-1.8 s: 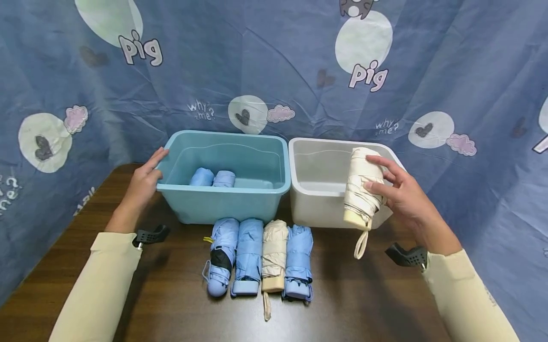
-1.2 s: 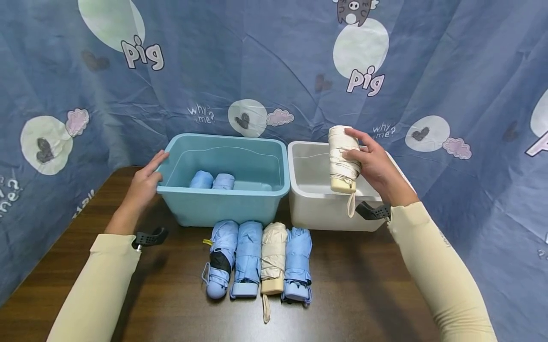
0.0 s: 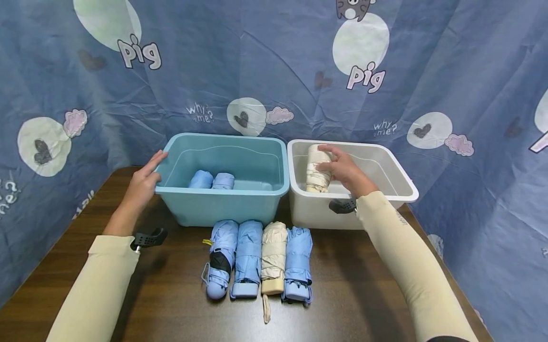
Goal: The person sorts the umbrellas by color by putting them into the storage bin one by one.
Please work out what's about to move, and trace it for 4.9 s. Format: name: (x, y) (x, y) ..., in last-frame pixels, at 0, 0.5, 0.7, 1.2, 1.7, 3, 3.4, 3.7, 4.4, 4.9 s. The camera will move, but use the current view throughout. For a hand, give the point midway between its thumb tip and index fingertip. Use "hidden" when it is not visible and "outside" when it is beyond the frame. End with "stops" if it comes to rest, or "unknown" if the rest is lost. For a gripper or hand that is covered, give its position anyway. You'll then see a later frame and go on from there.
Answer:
cream folded umbrella: (318, 170) (316, 176) (317, 179) (305, 185) stops
ruffled blue folded umbrella: (298, 265) (298, 265) (298, 265) (298, 265) (298, 265) (298, 265) (299, 263) (299, 262) (305, 263) (320, 256)
right hand: (309, 158) (305, 168) (305, 171) (303, 166) (303, 158) (306, 228) (293, 241) (286, 240) (292, 240) (310, 233)

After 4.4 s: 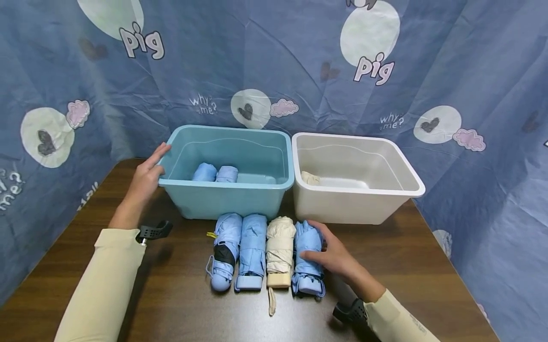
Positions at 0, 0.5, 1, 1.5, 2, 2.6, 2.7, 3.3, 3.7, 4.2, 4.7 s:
ruffled blue folded umbrella: (308, 258) (324, 252) (327, 238) (312, 206) (293, 179) (268, 157) (266, 155) (250, 156) (254, 161) (256, 167) (247, 175)
right hand: (296, 235) (314, 229) (320, 213) (307, 181) (285, 156) (262, 136) (260, 134) (246, 138) (248, 146) (247, 156) (246, 153)

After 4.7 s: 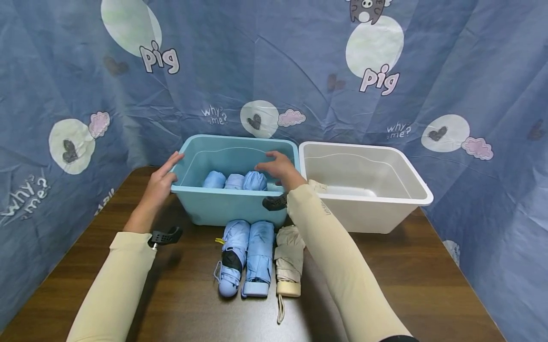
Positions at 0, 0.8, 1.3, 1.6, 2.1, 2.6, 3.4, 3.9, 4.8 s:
cream folded umbrella: (289, 260) (289, 260) (289, 260) (289, 260) (289, 260) (290, 259) (285, 259) (287, 259) (315, 261)
right hand: (254, 161) (253, 157) (267, 165) (280, 189) (295, 231) (286, 239) (272, 237) (274, 238) (299, 237)

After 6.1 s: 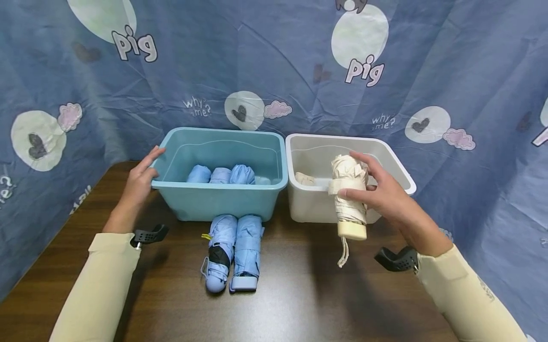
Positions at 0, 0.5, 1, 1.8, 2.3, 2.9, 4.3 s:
cream folded umbrella: (349, 196) (342, 163) (336, 156) (336, 167) (335, 172) (334, 172) (319, 179)
right hand: (336, 171) (331, 143) (328, 138) (326, 153) (324, 163) (324, 165) (313, 166)

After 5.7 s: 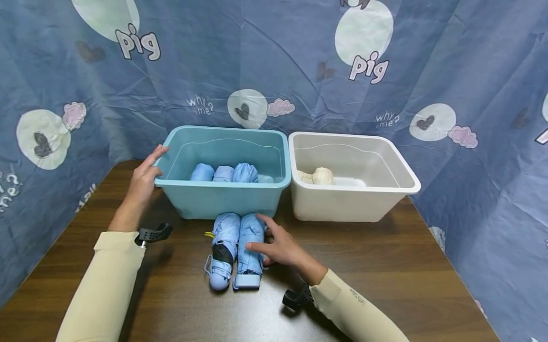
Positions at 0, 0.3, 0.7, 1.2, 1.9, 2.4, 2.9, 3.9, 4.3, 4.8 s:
blue folded umbrella with flat handle: (250, 251) (250, 251) (248, 252) (254, 251) (268, 251) (279, 244) (282, 202) (269, 152) (266, 157) (264, 174)
right hand: (244, 228) (240, 228) (235, 230) (242, 229) (256, 227) (266, 217) (271, 176) (257, 135) (253, 141) (255, 143)

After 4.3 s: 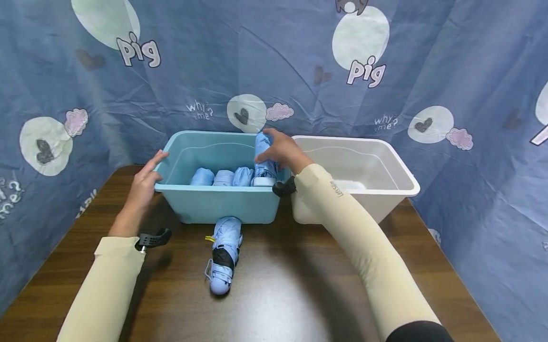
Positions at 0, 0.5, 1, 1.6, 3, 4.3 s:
blue folded umbrella with flat handle: (265, 161) (264, 178) stops
right hand: (253, 145) (254, 146) (253, 147) (252, 165) (218, 230) (222, 233)

